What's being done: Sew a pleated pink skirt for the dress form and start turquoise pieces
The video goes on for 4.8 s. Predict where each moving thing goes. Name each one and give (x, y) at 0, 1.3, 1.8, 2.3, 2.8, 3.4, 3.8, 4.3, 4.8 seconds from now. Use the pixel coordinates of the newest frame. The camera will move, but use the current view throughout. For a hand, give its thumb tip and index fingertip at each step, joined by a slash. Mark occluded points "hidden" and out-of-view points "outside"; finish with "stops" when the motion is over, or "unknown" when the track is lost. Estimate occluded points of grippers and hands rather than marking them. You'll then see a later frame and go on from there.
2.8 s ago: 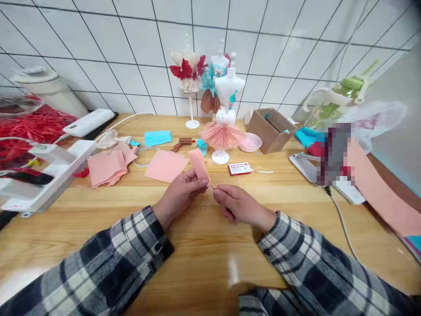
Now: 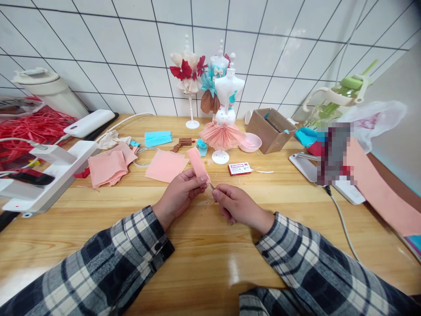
pink fabric strip with jagged edge: (198, 166) (177, 164) (173, 172) (171, 171) (167, 169) (162, 157) (163, 159) (166, 160) (168, 161)
black thread snips: (214, 189) hidden hidden (269, 192) stops
left hand: (208, 180)/(207, 177) (189, 175)/(187, 173) (185, 185)/(184, 180) (182, 182)/(181, 179) (180, 180)/(178, 177) (175, 167)/(173, 164) (176, 169)/(175, 167) (180, 170)/(178, 169) (181, 174)/(179, 173)
right hand: (212, 192)/(217, 202) (221, 188)/(220, 184) (253, 193)/(252, 173) (211, 191)/(212, 174) (212, 186)/(207, 174) (203, 199)/(200, 186) (225, 212)/(220, 189) (233, 191)/(236, 176) (210, 222)/(200, 207)

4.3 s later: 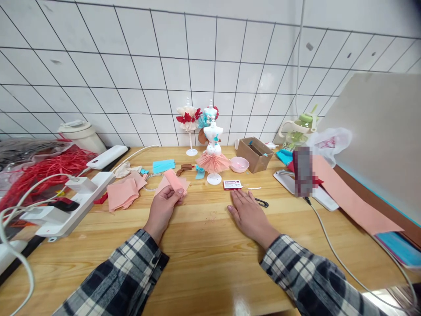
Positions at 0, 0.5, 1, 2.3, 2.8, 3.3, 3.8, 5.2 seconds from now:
right hand: (229, 206)/(231, 193) (211, 231)/(203, 221) (201, 247)/(196, 226) (229, 224)/(216, 224) (229, 205)/(222, 207) (262, 149)/(258, 141) (214, 218)/(206, 200) (213, 216)/(207, 204)

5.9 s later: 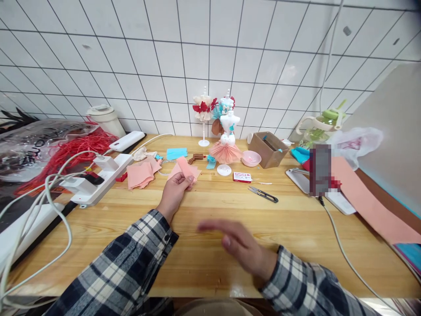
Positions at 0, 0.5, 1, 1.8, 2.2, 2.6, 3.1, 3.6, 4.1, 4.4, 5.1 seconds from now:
pink fabric strip with jagged edge: (185, 170) (186, 167) (196, 172) (214, 200) (226, 202) (223, 202) (230, 194) (232, 195) (247, 197) (250, 195) (231, 204)
left hand: (195, 177)/(193, 176) (194, 176)/(193, 175) (202, 181)/(200, 182) (225, 204)/(222, 190) (217, 192)/(218, 196) (214, 194)/(216, 193) (212, 191)/(213, 189) (210, 191)/(209, 188) (209, 190)/(206, 184) (230, 225)/(240, 206) (226, 196)/(220, 177)
right hand: (219, 238)/(203, 222) (204, 290)/(198, 247) (209, 232)/(196, 225) (224, 201)/(223, 203) (234, 198)/(232, 200) (236, 195)/(234, 195) (251, 187)/(249, 187) (258, 187)/(254, 187) (260, 186)/(256, 185) (262, 184)/(257, 182) (246, 188)/(244, 187)

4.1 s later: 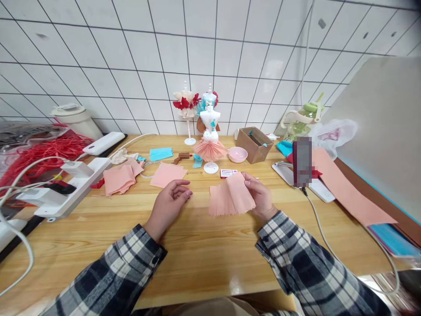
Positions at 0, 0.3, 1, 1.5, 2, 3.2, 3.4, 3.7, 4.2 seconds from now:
pink fabric strip with jagged edge: (231, 196) (234, 193) (216, 204) (211, 205) (193, 194) (201, 204) (193, 207) (191, 208) (189, 210)
black thread snips: hidden hidden hidden hidden (242, 187) (231, 197) (230, 201) (218, 202) (216, 206)
left hand: (193, 192)/(190, 186) (216, 226)/(225, 206) (210, 197)/(205, 177) (209, 195)/(210, 198) (189, 189)/(191, 190) (203, 204)/(203, 207) (197, 196)/(197, 201) (196, 195)/(194, 201) (197, 198)/(198, 195)
right hand: (243, 184)/(240, 183) (246, 182)/(240, 180) (231, 187)/(229, 186) (231, 183)/(229, 181) (242, 189)/(246, 189) (216, 199)/(221, 199) (226, 191)/(221, 200) (218, 201)/(216, 210) (218, 202)/(215, 216)

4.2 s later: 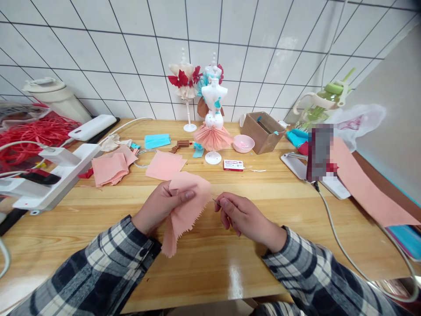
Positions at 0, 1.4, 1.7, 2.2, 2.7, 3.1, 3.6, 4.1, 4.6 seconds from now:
black thread snips: (219, 205) (216, 206) (216, 207) (217, 206) (217, 207) (217, 207) (215, 213) stops
left hand: (196, 194)/(197, 190) (199, 193)/(201, 183) (198, 194)/(200, 180) (199, 193)/(199, 186) (199, 194)/(198, 187) (197, 194)/(198, 188) (198, 198)/(200, 190) (198, 200)/(200, 194) (198, 200)/(200, 194)
right hand: (221, 199)/(217, 213) (215, 206)/(215, 214) (215, 206)/(217, 215) (217, 203)/(216, 213) (214, 206)/(217, 217) (215, 206)/(216, 216) (213, 212)/(215, 222) (213, 213)/(215, 225) (212, 216)/(216, 227)

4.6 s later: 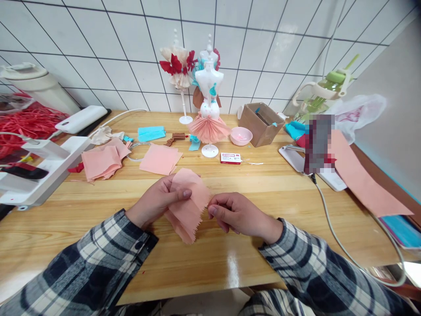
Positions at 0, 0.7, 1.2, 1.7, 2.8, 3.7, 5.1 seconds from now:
pink fabric strip with jagged edge: (187, 205) (187, 205) (187, 205) (187, 202) (189, 198) stops
black thread snips: (210, 209) (210, 209) (210, 209) (211, 206) (211, 205) (211, 202) (212, 200)
left hand: (193, 194)/(195, 188) (192, 194)/(195, 186) (192, 193)/(197, 181) (190, 191)/(194, 173) stops
right hand: (207, 209)/(212, 220) (206, 208)/(211, 220) (206, 208)/(213, 220) (207, 207)/(211, 215) (208, 205)/(211, 215) (209, 201)/(211, 211) (210, 198)/(211, 212)

